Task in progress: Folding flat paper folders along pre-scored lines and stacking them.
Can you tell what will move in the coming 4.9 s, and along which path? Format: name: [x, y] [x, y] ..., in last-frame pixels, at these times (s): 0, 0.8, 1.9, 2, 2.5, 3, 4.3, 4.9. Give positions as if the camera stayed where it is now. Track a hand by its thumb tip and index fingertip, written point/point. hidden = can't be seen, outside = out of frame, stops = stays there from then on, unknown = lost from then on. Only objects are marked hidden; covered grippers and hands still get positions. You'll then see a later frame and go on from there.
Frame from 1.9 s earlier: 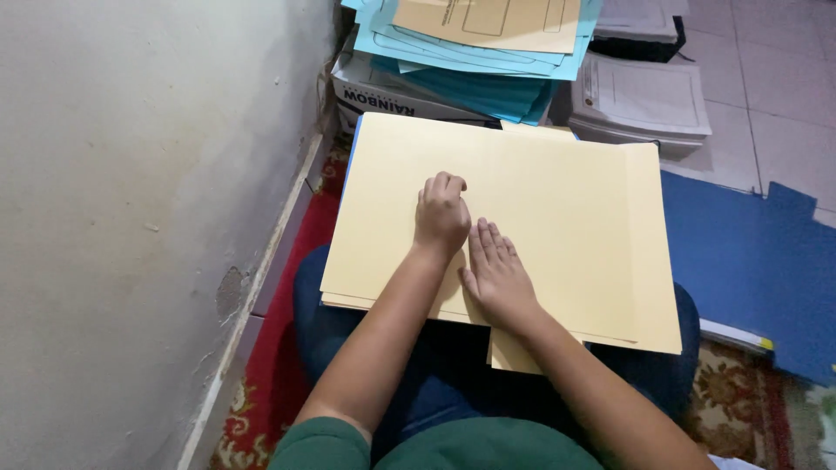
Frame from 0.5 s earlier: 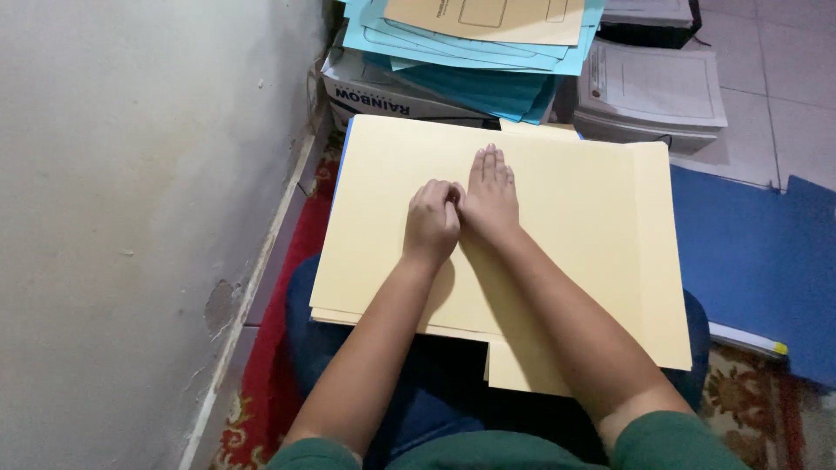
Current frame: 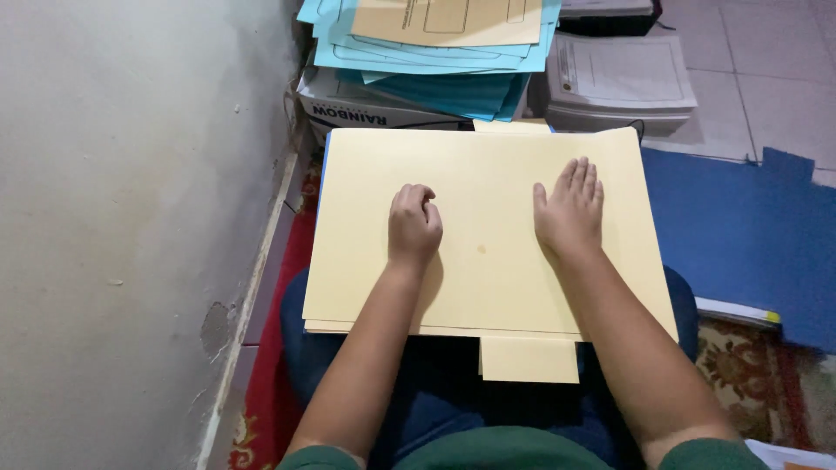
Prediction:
yellow folder with printed cover: [448, 18] [448, 18] [459, 23] [461, 23] [509, 201] [555, 240] [544, 243] [535, 221]
left hand: [425, 208]/[431, 200] [461, 170]/[457, 143] [450, 166]/[454, 146] [456, 147]/[459, 137] [451, 240]/[463, 232] [458, 234]/[453, 216] [471, 263]/[473, 223] [468, 253]/[474, 225]
right hand: [534, 187]/[570, 167] [513, 254]/[513, 234] unknown

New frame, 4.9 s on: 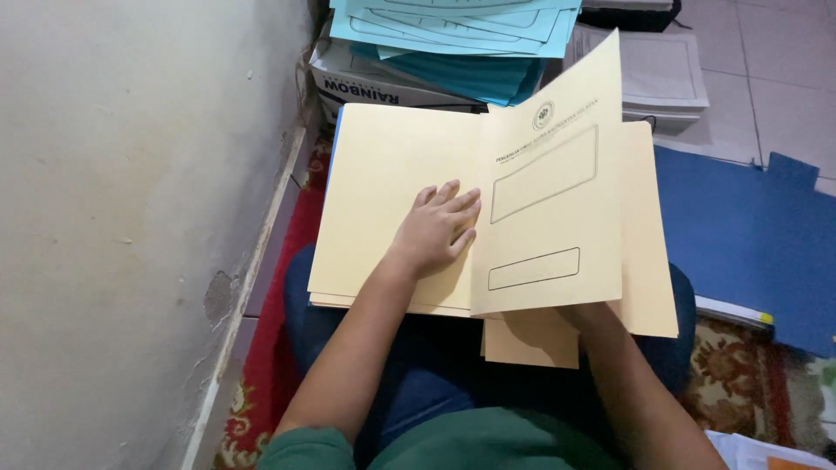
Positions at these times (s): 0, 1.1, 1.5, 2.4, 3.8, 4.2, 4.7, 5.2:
yellow folder with printed cover: [546, 202] [500, 222] [497, 219] [491, 223] [486, 220] [483, 225] [489, 226] [493, 228]
left hand: [474, 234]/[481, 206] [486, 188]/[488, 166] [484, 189]/[488, 167] [492, 198]/[489, 168] [491, 198]/[485, 168] stops
right hand: [548, 239]/[523, 217] [472, 278]/[460, 251] [571, 286]/[564, 242] [585, 248]/[609, 219] [597, 212]/[612, 181] [594, 165]/[607, 137] [564, 319]/[579, 258] [521, 350]/[516, 276]

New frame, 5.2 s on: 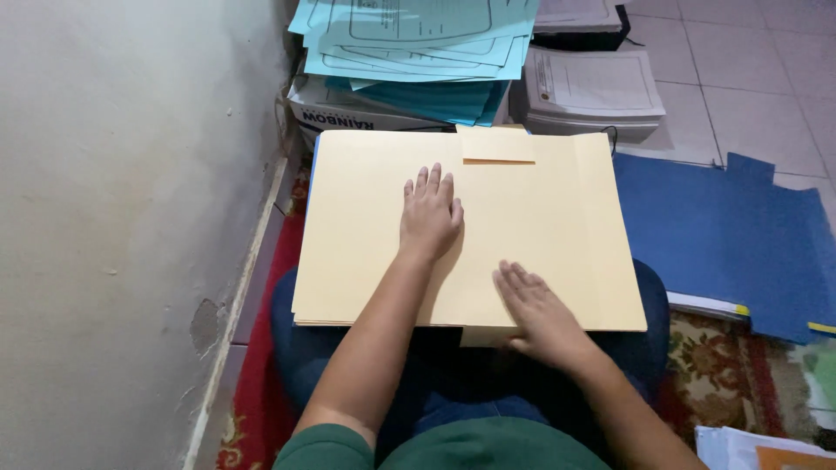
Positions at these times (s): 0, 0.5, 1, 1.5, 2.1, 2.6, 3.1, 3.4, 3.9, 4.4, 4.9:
left hand: [458, 201]/[452, 177] [458, 204]/[452, 178] [459, 204]/[453, 177] [458, 203]/[451, 177] [458, 200]/[451, 176] [458, 200]/[451, 176] [493, 262]/[484, 229] [490, 259]/[489, 229] [478, 156]/[463, 126] [467, 231]/[467, 201] [465, 232]/[465, 203]
right hand: [505, 347]/[493, 275] [520, 344]/[506, 261] [488, 207]/[507, 179] [465, 156]/[482, 132] [456, 136]/[467, 147] [511, 145]/[512, 136] [545, 201]/[556, 182] [544, 201]/[558, 182] [544, 199]/[558, 182] [544, 200]/[557, 186] [480, 198]/[488, 179]

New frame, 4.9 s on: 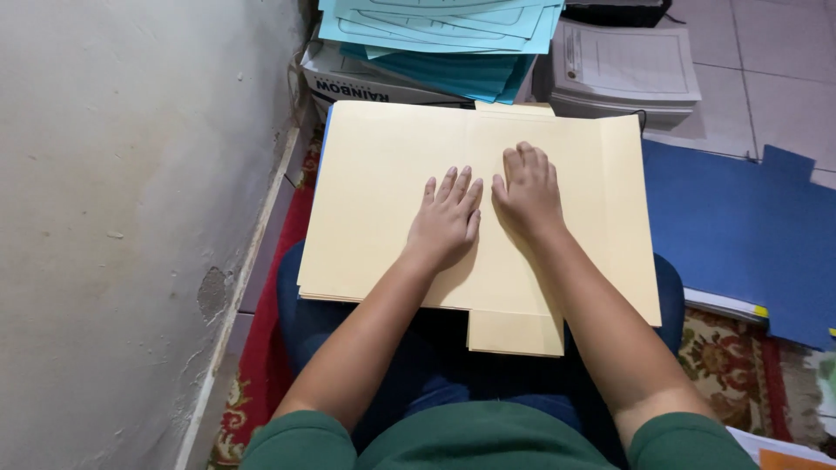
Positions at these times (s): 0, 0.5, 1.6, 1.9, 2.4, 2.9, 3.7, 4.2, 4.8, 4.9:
stack of unfolded yellow folders: hidden hidden [479, 215] [476, 213] [506, 235] [515, 241] [642, 270] [829, 207] [774, 238] [775, 243]
yellow folder with printed cover: [481, 209] [479, 209] [479, 215] [476, 213] [506, 235] [515, 241] [642, 270] [829, 207] [774, 238] [775, 243]
left hand: [478, 213]/[481, 184] [463, 206]/[465, 178] [324, 207]/[330, 210] [324, 200]/[324, 190] [347, 237]/[349, 230] [352, 244]/[350, 226] [497, 250]/[499, 225] [724, 138]/[714, 129] [693, 195]/[684, 197] [676, 209]/[673, 211]
right hand: [496, 179]/[506, 159] [565, 171]/[582, 160] [630, 257]/[631, 261] [624, 261]/[626, 261] [706, 289]/[671, 278] [672, 330]/[657, 313] [781, 372]/[793, 364] outside outside outside

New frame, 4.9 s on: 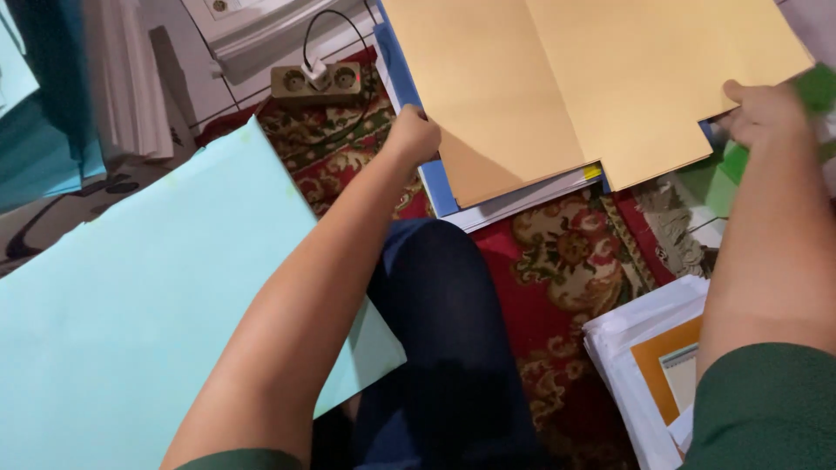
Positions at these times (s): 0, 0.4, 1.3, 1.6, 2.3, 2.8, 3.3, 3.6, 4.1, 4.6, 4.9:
stack of unfolded yellow folders: [581, 76] [581, 65] [552, 81] stops
yellow folder with printed cover: [581, 76] [581, 65] [552, 81] stops
light blue folder with printed cover: hidden hidden hidden hidden outside outside outside [11, 159] [51, 245] [205, 340] [234, 321]
left hand: [445, 123]/[443, 127] [430, 185]/[419, 182] [185, 256]/[179, 234] [83, 256]/[96, 245] [37, 276]/[61, 260] [41, 279]/[64, 264] [50, 273]/[58, 259] [50, 267]/[60, 253] [25, 278]/[114, 247] [111, 418]/[64, 376] [159, 428]/[132, 388]
right hand: [722, 88]/[731, 106] [705, 102]/[714, 106] [449, 242]/[448, 219] [347, 266]/[353, 249] [19, 36]/outside [20, 37]/outside unknown

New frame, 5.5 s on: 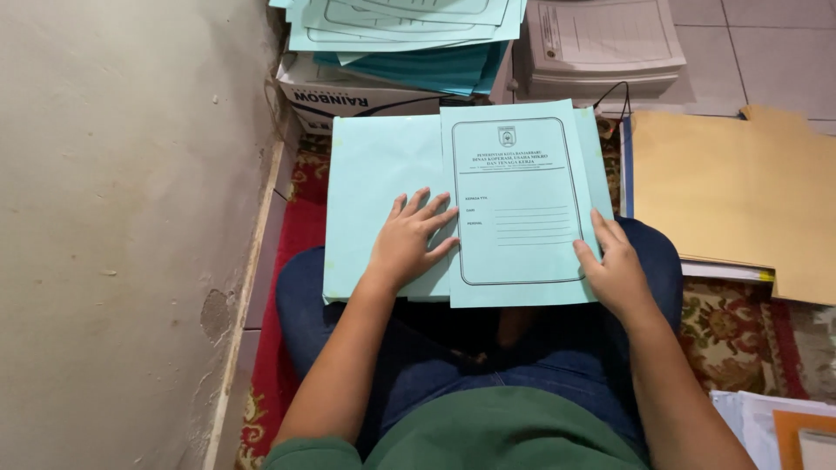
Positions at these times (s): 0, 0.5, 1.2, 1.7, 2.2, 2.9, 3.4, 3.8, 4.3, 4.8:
light blue folder with printed cover: [519, 205] [509, 188] [453, 204] [456, 209] [461, 207] [463, 205] [459, 207] stops
left hand: [457, 240]/[458, 212] [444, 233]/[458, 210] [307, 213]/[291, 203] [472, 193]/[467, 168] [474, 195]/[468, 170] [500, 216]/[478, 168] stops
right hand: [577, 243]/[590, 213] [507, 218]/[491, 203] [440, 261]/[438, 233] [536, 243]/[538, 227] [605, 281]/[609, 241] [517, 205]/[539, 172] [548, 183]/[567, 149] [548, 166]/[565, 134] [550, 200]/[569, 165] [546, 145]/[565, 114]

